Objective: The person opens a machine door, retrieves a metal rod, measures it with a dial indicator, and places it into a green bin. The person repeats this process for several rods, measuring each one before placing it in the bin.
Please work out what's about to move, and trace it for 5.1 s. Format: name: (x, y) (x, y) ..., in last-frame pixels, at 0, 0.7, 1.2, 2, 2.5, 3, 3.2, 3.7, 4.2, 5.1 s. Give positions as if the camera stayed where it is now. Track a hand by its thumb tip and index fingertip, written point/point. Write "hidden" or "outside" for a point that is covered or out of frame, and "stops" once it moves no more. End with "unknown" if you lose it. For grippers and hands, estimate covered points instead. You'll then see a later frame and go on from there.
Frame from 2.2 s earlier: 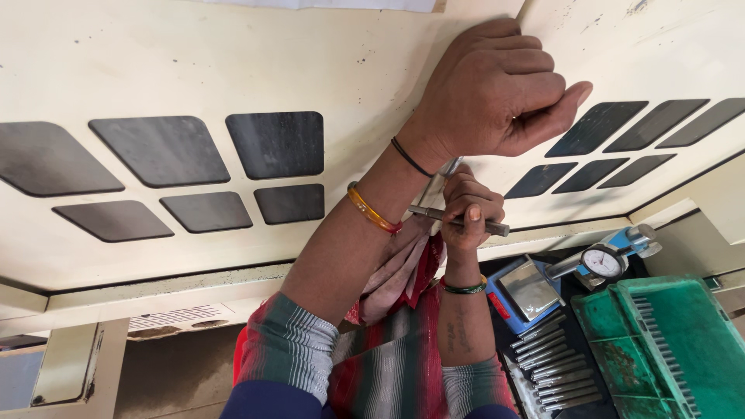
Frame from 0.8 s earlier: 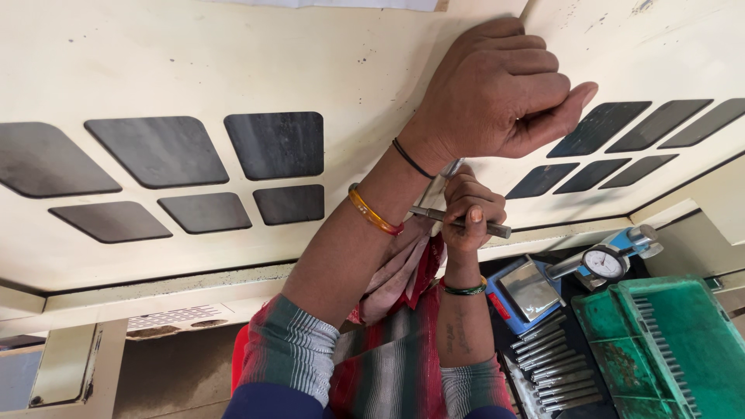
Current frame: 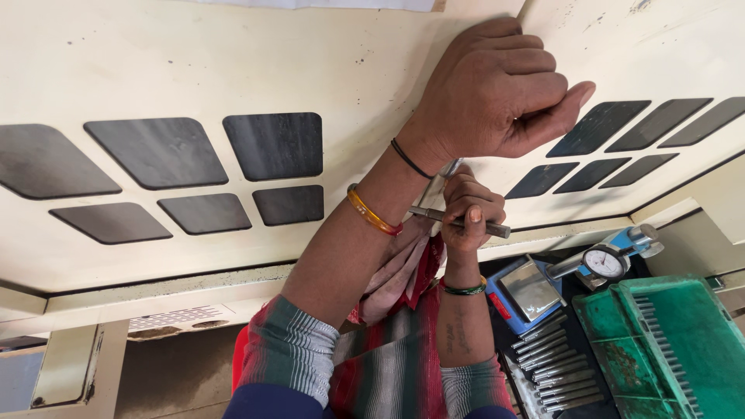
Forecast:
cream sliding machine door with paper sheet: (222, 149) (222, 149) (222, 149) (220, 146) (203, 146) (211, 153) (203, 155) (124, 167) outside outside
cream sliding machine door with six windows: (615, 127) (615, 127) (615, 127) (615, 127) (615, 127) (631, 131) (638, 138) (628, 146) (472, 204) (472, 204)
steel rod: (460, 221) (460, 221) (460, 221) (477, 217) (486, 217) (495, 220) (502, 222) (506, 227) (396, 213) (230, 141)
left hand: (591, 91)/(526, 115) (594, 90)/(526, 114) (593, 89)/(525, 113) (589, 84)/(517, 114) (557, 80)/(493, 115) (557, 89)/(495, 122) (552, 96)/(487, 130) (476, 95)/(411, 136) (368, 95)/(316, 146) outside
right hand: (474, 207)/(450, 218) (473, 208)/(451, 218) (474, 207)/(451, 218) (486, 205)/(462, 213) (496, 205)/(468, 213) (500, 205)/(478, 217) (514, 207)/(488, 218) (545, 235)/(493, 223) (419, 162)/(402, 170) (245, 111)/(260, 115)

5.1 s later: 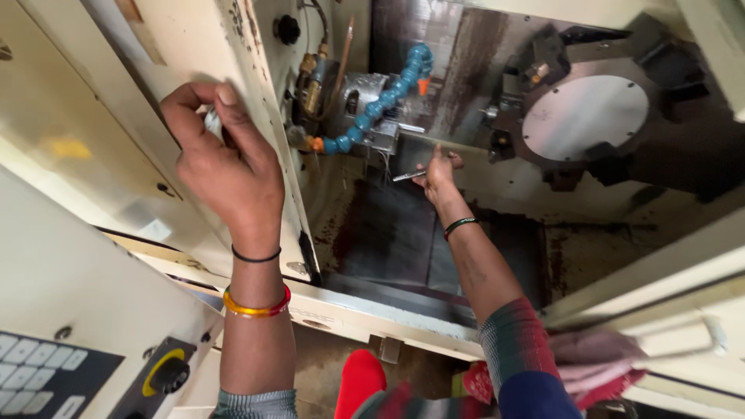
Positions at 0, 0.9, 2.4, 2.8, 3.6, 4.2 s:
cream sliding machine door with paper sheet: (204, 105) (183, 114) (182, 122) (197, 126) (264, 205) (359, 222)
steel rod: (419, 173) (444, 154) (397, 124) (401, 127) (354, 210) hidden
steel rod: (406, 127) (438, 132) (391, 188) (405, 190) outside outside
left hand: (224, 91)/(220, 99) (218, 96)/(210, 103) (205, 111)/(195, 110) (207, 102)/(200, 103) (264, 161)/(248, 151) (482, 190)/(466, 167)
right hand: (437, 145)/(447, 151) (456, 130)/(475, 126) (397, 146)/(420, 130) (403, 148)/(417, 133) outside outside

